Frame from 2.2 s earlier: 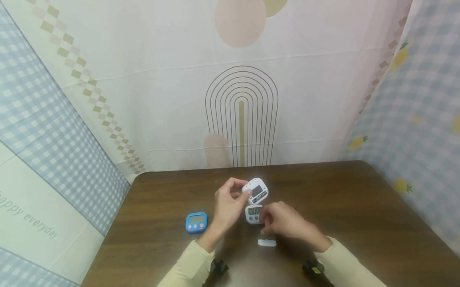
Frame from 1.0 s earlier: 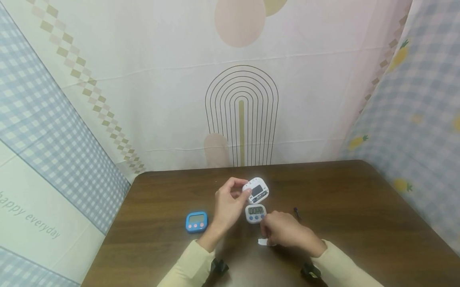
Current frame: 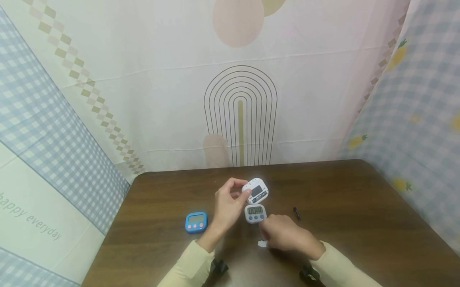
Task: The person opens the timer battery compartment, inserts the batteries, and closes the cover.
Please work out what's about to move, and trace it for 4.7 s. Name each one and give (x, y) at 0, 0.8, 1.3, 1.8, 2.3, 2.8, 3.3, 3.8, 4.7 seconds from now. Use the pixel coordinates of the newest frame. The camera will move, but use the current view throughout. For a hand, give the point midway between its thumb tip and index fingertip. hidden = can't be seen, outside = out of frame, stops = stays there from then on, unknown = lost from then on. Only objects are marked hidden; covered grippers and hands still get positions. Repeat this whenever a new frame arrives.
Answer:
white battery cover: (263, 244) (262, 242) (257, 235) (255, 227) (257, 222) (259, 212) (262, 201) (261, 196) (261, 197)
right hand: (269, 241) (267, 242) (261, 237) (256, 228) (256, 224) (259, 213) (261, 200) (265, 196) (263, 194)

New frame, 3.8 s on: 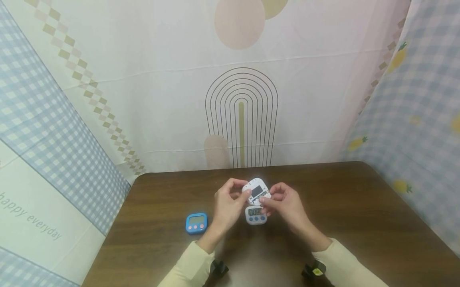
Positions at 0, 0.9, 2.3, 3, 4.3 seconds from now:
white digital timer: (256, 191) (257, 192) (257, 193) (256, 193) (240, 191)
left hand: (251, 187) (252, 188) (253, 190) (252, 190) (235, 184)
right hand: (266, 197) (263, 195) (262, 193) (261, 193) (241, 189)

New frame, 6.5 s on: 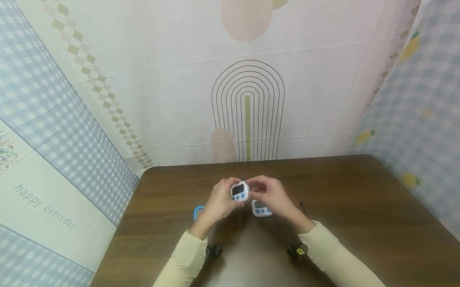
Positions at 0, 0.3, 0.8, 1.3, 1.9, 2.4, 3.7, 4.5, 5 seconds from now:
white digital timer: (240, 191) (239, 193) (239, 198) (238, 204) (238, 209) stops
blue digital timer: (198, 212) (198, 212) (198, 212) (198, 212) (198, 212) (198, 212) (207, 221) (209, 220) (223, 203)
left hand: (244, 193) (244, 195) (241, 199) (241, 207) (241, 210) (241, 211) (221, 210) (218, 211) (229, 205)
right hand: (249, 189) (249, 192) (249, 195) (251, 201) (249, 208) (249, 210) unknown

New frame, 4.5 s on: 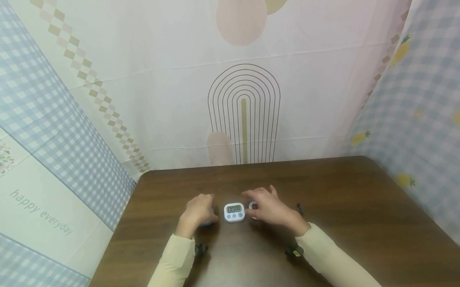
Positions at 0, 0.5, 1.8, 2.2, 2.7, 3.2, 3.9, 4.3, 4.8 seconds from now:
blue digital timer: (206, 222) (219, 205) (238, 187) (240, 186) (241, 184) (245, 185) stops
left hand: (216, 213) (227, 207) (242, 181) (244, 182) (245, 179) (243, 181) (241, 183) stops
right hand: (246, 203) (245, 202) (243, 191) stops

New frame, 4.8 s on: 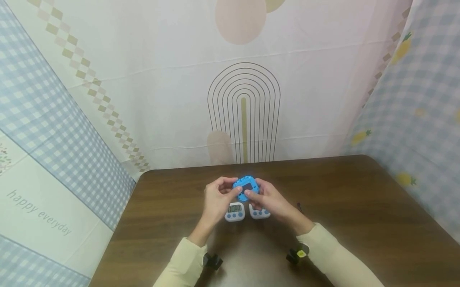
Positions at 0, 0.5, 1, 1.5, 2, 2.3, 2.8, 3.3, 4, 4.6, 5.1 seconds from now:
blue digital timer: (246, 187) (246, 188) (244, 187) (243, 186) (241, 183) stops
blue battery cover: (249, 195) (250, 196) (249, 196) (249, 195) (250, 191) (251, 193) (252, 203) (250, 216) (252, 225) (253, 235) (253, 238)
left hand: (241, 184) (242, 184) (240, 183) (239, 181) (236, 179) stops
right hand: (246, 190) (246, 190) (246, 190) (248, 190) (251, 184) (251, 187) (252, 203) (253, 212) (252, 222) (254, 231) (256, 235)

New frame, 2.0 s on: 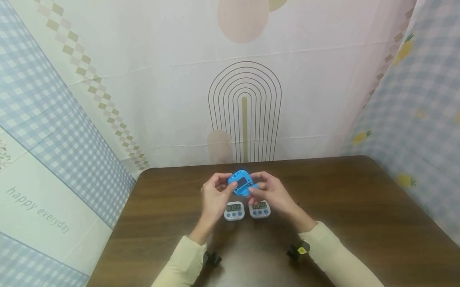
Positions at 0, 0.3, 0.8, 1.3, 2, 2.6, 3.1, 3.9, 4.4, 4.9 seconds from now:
blue battery cover: (249, 191) (250, 193) (252, 203) (250, 215) (251, 224) (252, 234) (252, 237) (253, 237) (252, 237) (256, 236)
right hand: (251, 183) (251, 187) (252, 202) (252, 212) (251, 222) (253, 231) (255, 235) (254, 236) (255, 236) (257, 230)

